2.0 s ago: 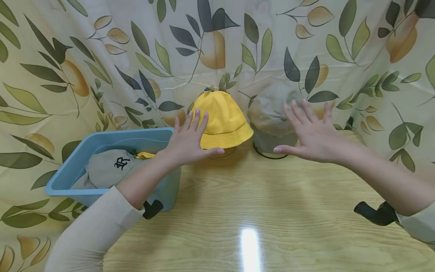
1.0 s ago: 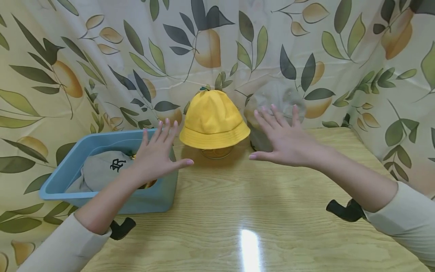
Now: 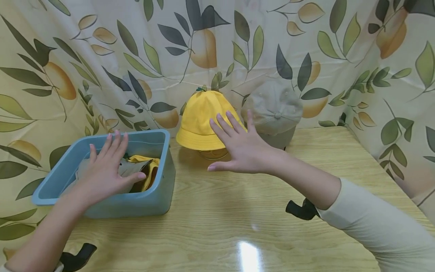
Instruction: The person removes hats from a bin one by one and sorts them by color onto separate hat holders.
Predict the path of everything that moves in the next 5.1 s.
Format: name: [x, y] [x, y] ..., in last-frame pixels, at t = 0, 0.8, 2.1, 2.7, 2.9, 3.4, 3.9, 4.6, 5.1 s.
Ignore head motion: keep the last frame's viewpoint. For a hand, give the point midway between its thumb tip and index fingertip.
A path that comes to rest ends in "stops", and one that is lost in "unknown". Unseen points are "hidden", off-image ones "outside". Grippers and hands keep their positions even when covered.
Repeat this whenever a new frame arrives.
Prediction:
blue plastic bin: [107, 175] [107, 175] [109, 174] [109, 175] [111, 174] [116, 175] [119, 177] [124, 179] [131, 181]
gray cap with black letter logo: [102, 174] [102, 174] [107, 174] [106, 175] [109, 175] [113, 176] [116, 178] [120, 180] [127, 182]
yellow bucket hat with green sprout: [146, 165] [146, 165] [141, 161] [141, 160] [143, 160] [149, 162] [153, 163] [158, 165] [168, 167]
left hand: [144, 154] [116, 167] [83, 186] [83, 187] [88, 188] [91, 190] [93, 194] [95, 197] [102, 200]
right hand: [217, 144] [183, 159] [140, 183] [140, 186] [143, 187] [147, 193] [150, 195] [155, 200] [165, 202]

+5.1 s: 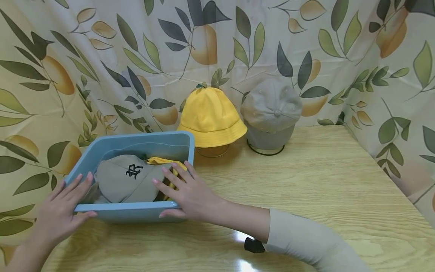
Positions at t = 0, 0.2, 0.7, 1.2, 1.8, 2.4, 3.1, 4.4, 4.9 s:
blue plastic bin: [131, 178] [134, 178] [144, 178] [154, 178] [167, 178] [181, 179] [198, 179] [233, 180] [241, 179]
gray cap with black letter logo: [128, 179] [131, 179] [141, 180] [150, 181] [162, 181] [175, 182] [192, 182] [224, 183] [232, 181]
yellow bucket hat with green sprout: [168, 164] [170, 164] [180, 165] [189, 166] [205, 168] [221, 176] [238, 181] [273, 184] [281, 184]
left hand: [102, 196] [106, 197] [117, 197] [128, 198] [142, 199] [158, 199] [178, 200] [215, 201] [225, 200]
right hand: [165, 199] [170, 200] [181, 200] [193, 200] [207, 200] [225, 199] [246, 199] [280, 201] [289, 199]

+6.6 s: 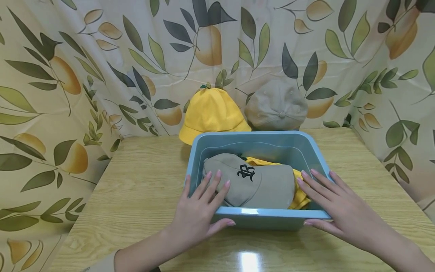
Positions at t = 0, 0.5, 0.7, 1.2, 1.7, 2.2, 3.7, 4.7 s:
left hand: [240, 202] [240, 197] [241, 199] [236, 193] [238, 178] [236, 165] [257, 154] [255, 172]

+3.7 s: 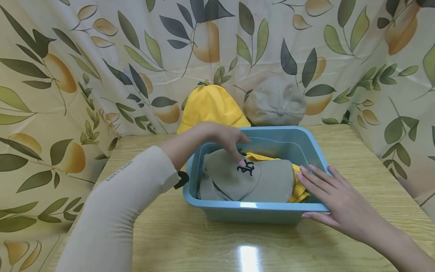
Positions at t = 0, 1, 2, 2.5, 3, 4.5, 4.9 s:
gray cap with black letter logo: [247, 176] [246, 177] [249, 174] [248, 165] [250, 164] [256, 163] [259, 146]
left hand: [256, 152] [254, 170] [254, 163] [253, 152] [255, 150] [266, 150] [273, 159]

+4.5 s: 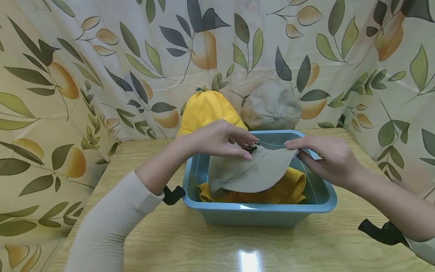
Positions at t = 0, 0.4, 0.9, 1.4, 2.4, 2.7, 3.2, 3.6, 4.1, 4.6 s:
gray cap with black letter logo: [250, 164] [248, 150] [250, 131] [250, 95] [259, 63] [267, 83] [269, 107] stops
left hand: [260, 152] [266, 161] [271, 155] [259, 118] [264, 83] [274, 102] [276, 127] [275, 138] [278, 157] [287, 176]

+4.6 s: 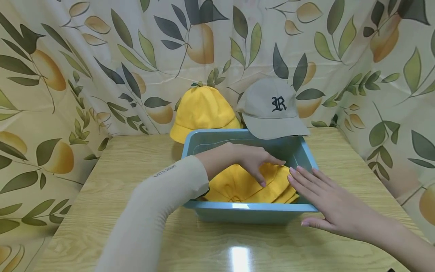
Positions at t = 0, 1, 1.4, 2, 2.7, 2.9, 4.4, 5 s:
yellow bucket hat with green sprout: [248, 183] [248, 182] [247, 166] [242, 151] [242, 142] [240, 121] [148, 44] [173, 73]
left hand: [282, 175] [263, 176] [256, 154] [239, 131] [232, 122] [224, 113] [96, 56] [141, 85]
right hand: [301, 200] [298, 201] [298, 199] [284, 146] [268, 133] [270, 110] [224, 44] [226, 71]

